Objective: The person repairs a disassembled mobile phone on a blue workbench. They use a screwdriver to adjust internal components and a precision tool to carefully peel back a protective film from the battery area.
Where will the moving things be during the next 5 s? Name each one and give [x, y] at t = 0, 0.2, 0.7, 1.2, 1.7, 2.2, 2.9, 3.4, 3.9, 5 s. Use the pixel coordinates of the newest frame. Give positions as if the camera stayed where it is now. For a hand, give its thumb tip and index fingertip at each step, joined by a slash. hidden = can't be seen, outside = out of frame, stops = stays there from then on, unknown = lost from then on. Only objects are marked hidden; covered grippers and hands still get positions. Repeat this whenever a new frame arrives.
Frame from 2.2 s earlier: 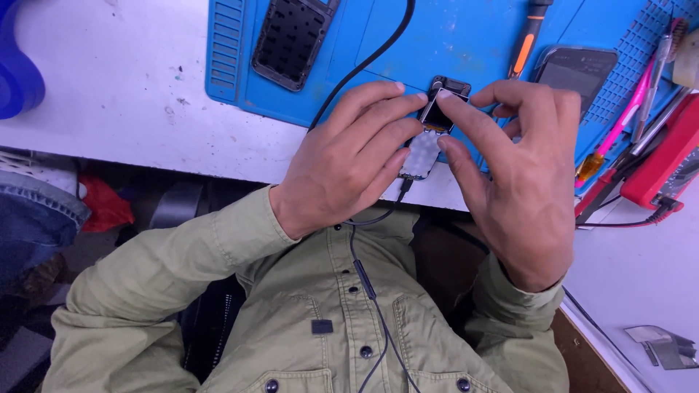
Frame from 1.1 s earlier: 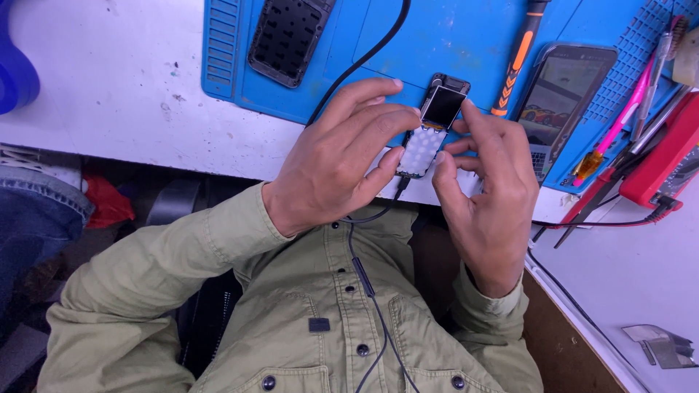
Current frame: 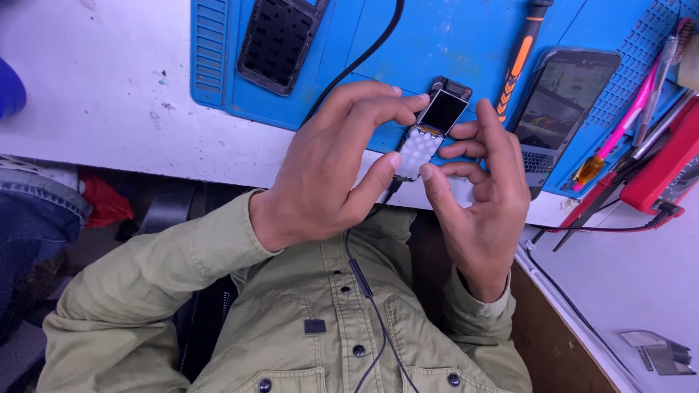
disassembled keypad phone: [430, 129] [433, 132] [430, 144] [424, 151] [423, 152] [425, 149] [428, 153] [428, 152] [426, 152] [421, 144]
left hand: [398, 151]/[411, 121] [403, 150]/[410, 103] [423, 152]/[422, 111] [427, 165]/[426, 120] [420, 160]/[426, 122] [417, 158]/[428, 126] [424, 162]/[428, 120] [429, 166]/[429, 120] [429, 165]/[430, 122] [422, 149]/[426, 117]
right hand: [427, 163]/[485, 104] [433, 173]/[487, 111] [445, 180]/[472, 126] [444, 176]/[468, 127] [445, 176]/[469, 130] [443, 172]/[470, 129] [447, 173]/[472, 136] [449, 167]/[471, 132] [449, 166]/[472, 132] [454, 154]/[482, 124]

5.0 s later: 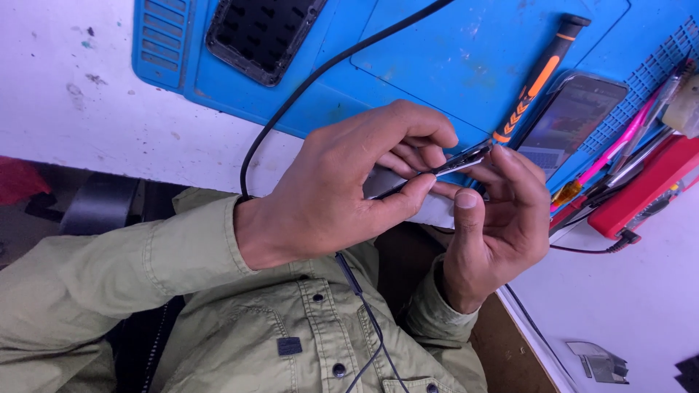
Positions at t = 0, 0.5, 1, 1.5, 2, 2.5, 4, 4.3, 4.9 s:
disassembled keypad phone: [435, 171] [437, 166] [435, 165] [435, 166] [434, 166] [429, 168] [419, 163] stops
left hand: [435, 178]/[451, 147] [432, 172]/[451, 145] [428, 170]/[453, 140] [431, 182]/[453, 136] [430, 183]/[454, 131] [423, 183]/[449, 131] [425, 174]/[452, 120] [434, 172]/[456, 125] [425, 169]/[451, 125]
right hand: [471, 188]/[502, 156] [463, 199]/[470, 188] [454, 200]/[462, 193] [458, 202]/[464, 194] [451, 203]/[461, 194] [454, 169]/[468, 163] [422, 151]/[442, 152] [431, 145]/[443, 155] [444, 151]/[457, 135]

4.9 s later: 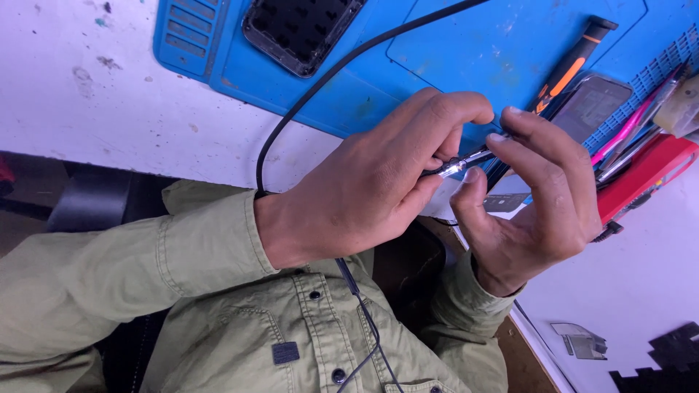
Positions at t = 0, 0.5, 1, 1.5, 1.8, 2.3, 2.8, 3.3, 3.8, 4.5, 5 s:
disassembled keypad phone: [451, 166] [452, 167] [454, 168] [450, 167] [449, 167] [448, 168] [448, 169] [451, 171] [455, 171] [475, 170] [479, 163]
left hand: [450, 169]/[490, 129] [445, 172]/[486, 131] [441, 165]/[485, 129] [444, 167]/[489, 134] [439, 168]/[490, 134] [450, 171]/[494, 133] [431, 165]/[492, 135] [428, 171]/[484, 140] [441, 175]/[485, 141] [456, 178]/[495, 139] [462, 168]/[491, 121]
right hand: [481, 154]/[494, 139] [465, 162]/[494, 139] [473, 157]/[504, 131] [470, 155]/[501, 131] [469, 153]/[497, 132] [468, 151]/[493, 130] [472, 153]/[500, 130] [473, 158]/[507, 128] [473, 155]/[512, 130] [515, 171]/[539, 152] [514, 169]/[533, 145]

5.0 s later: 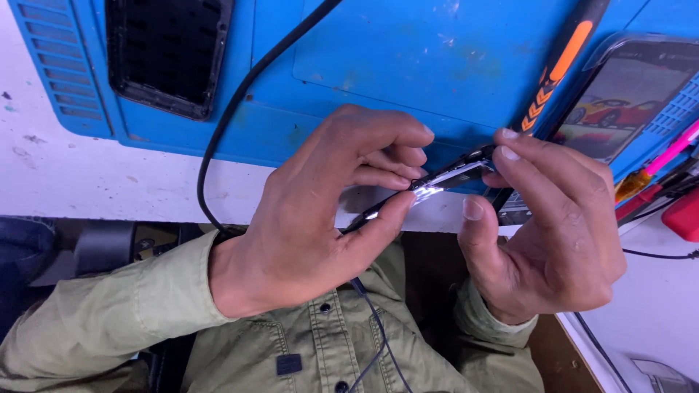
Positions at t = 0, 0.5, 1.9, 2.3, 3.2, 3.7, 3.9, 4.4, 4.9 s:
disassembled keypad phone: [424, 188] [428, 183] [436, 181] [437, 179] [435, 180] [439, 177] [439, 175] [431, 176] [432, 174]
left hand: [410, 193]/[419, 139] [412, 188]/[417, 131] [429, 178]/[433, 123] [432, 175]/[434, 114] [430, 169]/[426, 109] [432, 176]/[433, 113] [429, 176]/[428, 113] [426, 173]/[426, 113] [419, 171]/[426, 116]
right hand: [474, 193]/[504, 157] [482, 199]/[502, 159] [471, 200]/[489, 164] [466, 202]/[484, 168] [483, 212]/[484, 177] [503, 173]/[511, 163] [491, 181]/[510, 162] [471, 191]/[499, 174] [471, 208]/[469, 193]

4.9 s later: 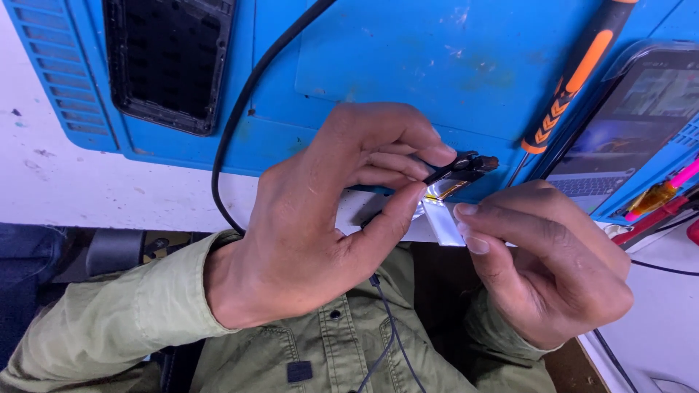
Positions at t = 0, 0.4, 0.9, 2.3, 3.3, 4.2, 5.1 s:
disassembled keypad phone: [434, 193] [429, 194] [409, 201] [397, 202] [450, 190] [454, 188] [469, 194]
left hand: [421, 190]/[426, 138] [414, 188]/[437, 144] [395, 201]/[433, 153] [398, 203]/[418, 136] [424, 198]/[444, 145] [428, 203]/[442, 141] [467, 228]/[465, 207]
right hand: [475, 228]/[473, 212] [445, 220]/[441, 201] [424, 180]/[447, 178] [405, 186]/[434, 176] [489, 227]/[468, 210] [482, 234]/[468, 202] [468, 244]/[487, 220]

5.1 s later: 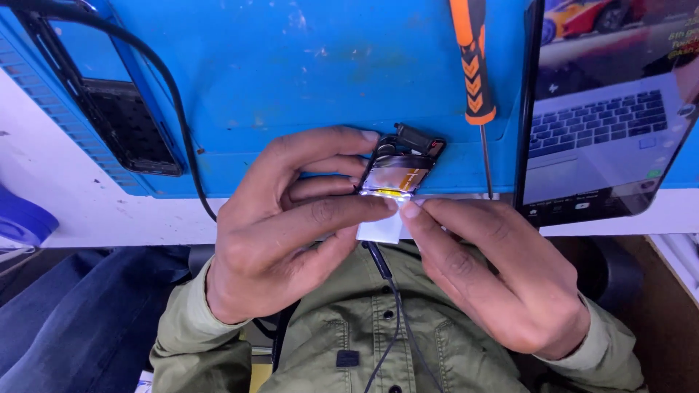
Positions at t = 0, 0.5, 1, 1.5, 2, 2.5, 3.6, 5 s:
disassembled keypad phone: [390, 189] [400, 190] [400, 194] [399, 193] [397, 193] [396, 193] [372, 221] [380, 193]
orange and black screwdriver: [472, 63] [472, 63] [472, 63] [472, 63] [472, 63] [472, 63] outside [536, 338]
left hand: [356, 227]/[389, 203] [363, 217]/[383, 198] [364, 217]/[384, 199] [367, 222]/[381, 200] [357, 220]/[377, 194] [357, 222]/[378, 192] [356, 243]/[370, 208] [363, 205]/[362, 191]
right hand: [424, 241]/[412, 215] [424, 251]/[423, 224] [436, 243]/[435, 215] [425, 242]/[437, 199] [421, 243]/[421, 206] [432, 232]/[444, 192] [521, 289]/[539, 269] [440, 229]/[445, 218]

